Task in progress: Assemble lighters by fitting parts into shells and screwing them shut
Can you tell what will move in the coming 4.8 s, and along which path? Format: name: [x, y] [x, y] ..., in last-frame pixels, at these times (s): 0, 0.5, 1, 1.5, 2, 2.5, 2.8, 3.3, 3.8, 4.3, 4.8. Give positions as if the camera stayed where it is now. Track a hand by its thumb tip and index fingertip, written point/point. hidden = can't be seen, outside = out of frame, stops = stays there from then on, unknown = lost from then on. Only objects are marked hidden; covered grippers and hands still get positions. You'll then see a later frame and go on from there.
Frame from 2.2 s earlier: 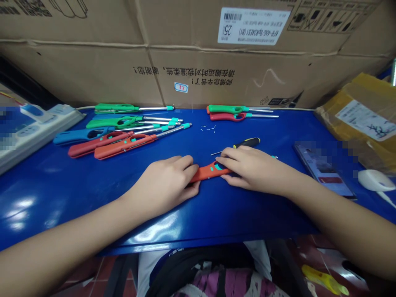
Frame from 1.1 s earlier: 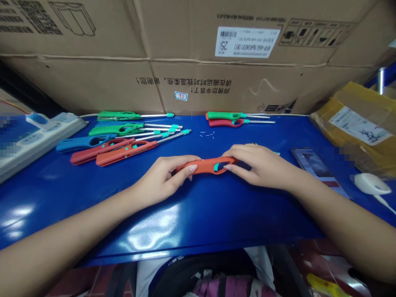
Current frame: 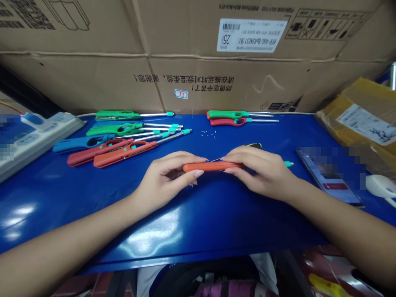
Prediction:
orange lighter with teal trigger: [224, 166] [224, 168] [223, 165] [219, 167] [206, 157] [209, 163] [214, 167] [213, 166] [214, 168] [215, 167] [219, 164]
left hand: [203, 174]/[207, 163] [203, 179]/[210, 169] [197, 166]/[200, 161] [203, 174]/[203, 166] [194, 163]/[194, 159] [198, 168]/[198, 163] [201, 172]/[202, 170] [202, 170]/[199, 174] [201, 176]/[201, 172] [201, 177]/[202, 170] [192, 152]/[197, 160]
right hand: [228, 171]/[224, 165] [225, 174]/[223, 170] [223, 171]/[222, 164] [225, 170]/[226, 169] [255, 152]/[249, 140] [239, 162]/[235, 161] [227, 174]/[222, 166] [232, 169]/[228, 164] [235, 169]/[229, 166] [236, 169]/[228, 164] [232, 172]/[234, 170]

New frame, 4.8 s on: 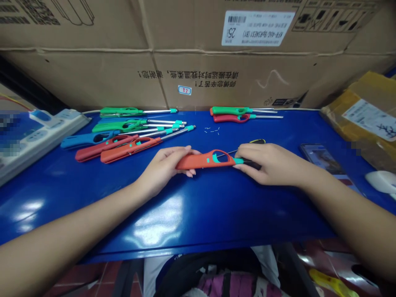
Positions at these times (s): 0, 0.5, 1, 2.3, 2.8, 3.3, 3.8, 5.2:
orange lighter with teal trigger: [223, 159] [233, 167] [233, 169] [234, 171] [236, 171] [239, 172] [237, 173] [233, 174]
black and yellow screwdriver: [251, 143] [251, 143] [251, 143] [245, 134] [248, 137] [259, 124] [245, 135] [227, 165]
small silver screw: hidden hidden hidden hidden [218, 133] [214, 155] [211, 171] [203, 175]
left hand: [197, 148]/[201, 155] [209, 168]/[209, 161] [209, 174]/[208, 160] [202, 182]/[208, 170] [204, 182]/[209, 170] [213, 190]/[214, 169] [211, 179]/[212, 163] [204, 176]/[204, 177]
right hand: [236, 167]/[238, 166] [247, 164]/[245, 163] [248, 170]/[246, 163] [251, 139]/[248, 136] [252, 140]/[249, 139] [265, 107]/[265, 114] [253, 104]/[251, 126] [237, 150]/[237, 156]

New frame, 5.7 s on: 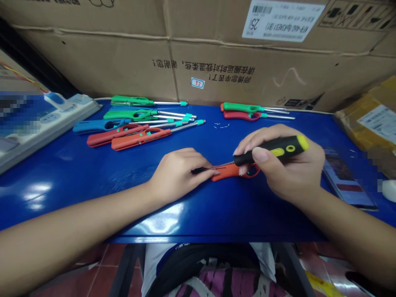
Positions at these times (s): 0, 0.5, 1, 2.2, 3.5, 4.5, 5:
orange lighter with teal trigger: [239, 170] [247, 171] [246, 172] [248, 172] [245, 174] [239, 176] [242, 173]
black and yellow screwdriver: [261, 153] [266, 146] [261, 149] [255, 148] [255, 154] [256, 157] [250, 152]
left hand: [218, 174]/[213, 170] [220, 188]/[227, 169] [224, 193]/[226, 171] [224, 192]/[228, 173] stops
right hand: [249, 152]/[248, 152] [263, 127]/[260, 146] [254, 130]/[253, 150] [250, 164]/[251, 125] [254, 164]/[245, 128] [240, 159]/[245, 141] [239, 158]/[242, 124]

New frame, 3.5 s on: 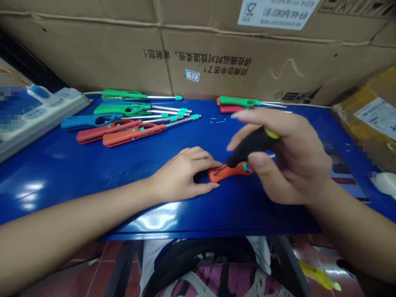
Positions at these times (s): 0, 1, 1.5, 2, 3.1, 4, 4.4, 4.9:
orange lighter with teal trigger: [240, 169] [234, 171] [238, 168] [230, 172] [226, 172] [226, 170] [224, 172] [233, 167]
black and yellow screwdriver: [247, 147] [249, 151] [244, 146] hidden [249, 155] [251, 164] [251, 157] [249, 173]
right hand: [247, 158]/[237, 119] [233, 153]/[238, 133] [233, 152]/[234, 115] unknown

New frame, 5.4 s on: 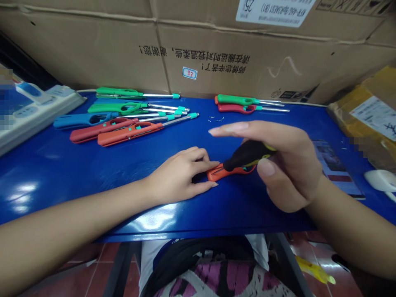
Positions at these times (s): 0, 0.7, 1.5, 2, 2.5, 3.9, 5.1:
orange lighter with teal trigger: [238, 170] [236, 170] [222, 171] [226, 172] [235, 170] [218, 172] [240, 167]
black and yellow screwdriver: [245, 156] [247, 156] [248, 160] [245, 154] [245, 149] [246, 159] [223, 138]
left hand: [214, 183]/[218, 172] [215, 183]/[219, 173] [215, 183]/[221, 171] [215, 183]/[219, 172] [215, 183]/[219, 172] [215, 182]/[219, 173] [215, 179]/[219, 158]
right hand: [256, 168]/[225, 141] [242, 167]/[230, 131] [225, 175]/[227, 150] [231, 169]/[222, 138] [241, 161]/[226, 127] [221, 171]/[222, 156] [232, 140]/[227, 137]

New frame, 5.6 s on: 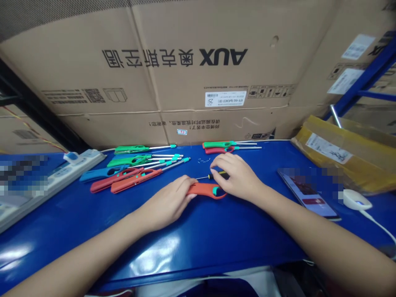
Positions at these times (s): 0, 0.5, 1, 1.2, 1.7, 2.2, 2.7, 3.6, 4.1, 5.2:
orange lighter with teal trigger: [214, 191] [193, 139] [227, 133] [227, 139] stops
black and yellow screwdriver: [209, 177] [203, 178] [203, 178] [203, 178] [204, 178] [209, 174] [222, 169] [226, 170] stops
orange lighter with teal trigger: [144, 177] [144, 177] [144, 177] [144, 177] [144, 177] [136, 179] [167, 183] [215, 201] [211, 201] [212, 201]
orange lighter shell half: hidden hidden hidden hidden hidden hidden hidden [204, 203] [202, 193] [205, 188]
left hand: [195, 195]/[198, 187] [172, 147]/[171, 144] [212, 141]/[210, 133] [214, 144]/[212, 136] [216, 144]/[214, 137] [184, 163]/[182, 157] [167, 184]/[173, 184] [195, 216]/[203, 198] [193, 213]/[198, 198] [197, 213]/[196, 208]
right hand: [214, 171]/[212, 172] [208, 183]/[199, 181] [203, 181]/[200, 181] [203, 181]/[199, 181] [203, 181]/[199, 180] [208, 175]/[210, 174] [221, 168]/[220, 170] [216, 211]/[211, 195] [215, 193]/[215, 196] [215, 207]/[218, 199]

